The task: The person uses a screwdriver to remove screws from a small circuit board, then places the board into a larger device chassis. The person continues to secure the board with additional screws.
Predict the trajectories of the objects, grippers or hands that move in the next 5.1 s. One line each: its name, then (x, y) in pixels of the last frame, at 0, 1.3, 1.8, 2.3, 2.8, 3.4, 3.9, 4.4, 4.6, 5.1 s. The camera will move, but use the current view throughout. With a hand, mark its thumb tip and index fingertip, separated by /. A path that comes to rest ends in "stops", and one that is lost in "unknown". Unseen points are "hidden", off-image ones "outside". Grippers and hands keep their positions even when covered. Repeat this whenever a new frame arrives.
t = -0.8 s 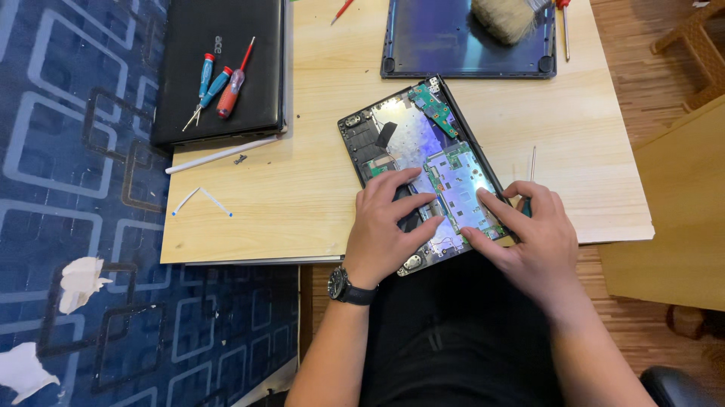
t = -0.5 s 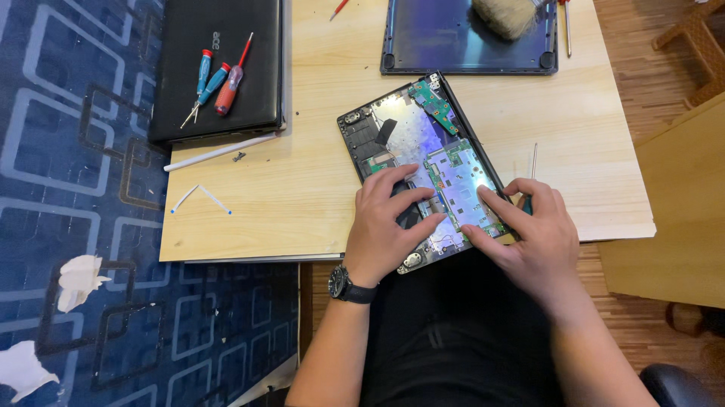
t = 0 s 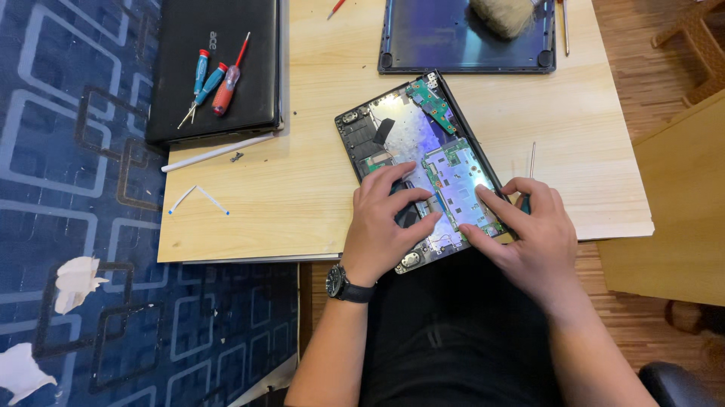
open laptop chassis: (420, 172) (421, 173) (421, 171) (426, 171) (429, 179) (439, 198) (431, 200) stops
teal screwdriver with red cap: (527, 196) (525, 196) (526, 196) (559, 205) (577, 215) (550, 212) (544, 190) stops
left hand: (438, 217)/(428, 198) (441, 215)/(430, 194) (439, 219)/(435, 206) (439, 227)/(427, 190) (462, 232)/(433, 218) (498, 264)/(450, 223) (439, 213)/(448, 193) (452, 201)/(458, 201) stops
right hand: (464, 223)/(483, 190) (465, 223)/(482, 190) (465, 222)/(482, 190) (505, 218)/(539, 192) (548, 204)/(554, 203) (491, 230)/(509, 203) (488, 211)/(498, 191) stops

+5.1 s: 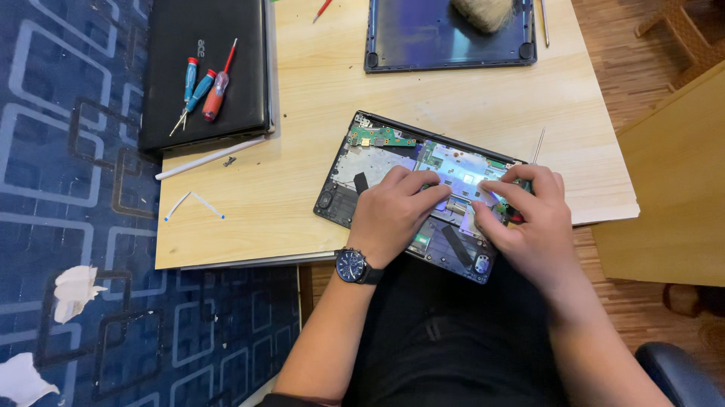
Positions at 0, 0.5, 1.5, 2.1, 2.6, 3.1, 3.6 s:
teal screwdriver with red cap: (528, 181) (524, 180) (519, 184) (539, 178) (589, 159) (592, 155) (584, 157)
small green circuit board: (379, 137) (379, 137) (379, 137) (379, 137) (380, 136) (353, 141) (333, 165)
left hand: (439, 193)/(448, 190) (439, 192)/(447, 191) (426, 198)/(442, 171) (411, 174)/(402, 143) (381, 154)/(372, 125) (347, 144)/(347, 143) (325, 174)/(318, 154)
right hand: (476, 201)/(484, 182) (470, 213)/(465, 197) (466, 218)/(464, 200) (501, 201)/(499, 181) (566, 149)/(548, 162) (569, 149)/(551, 163) (561, 153)/(546, 164)

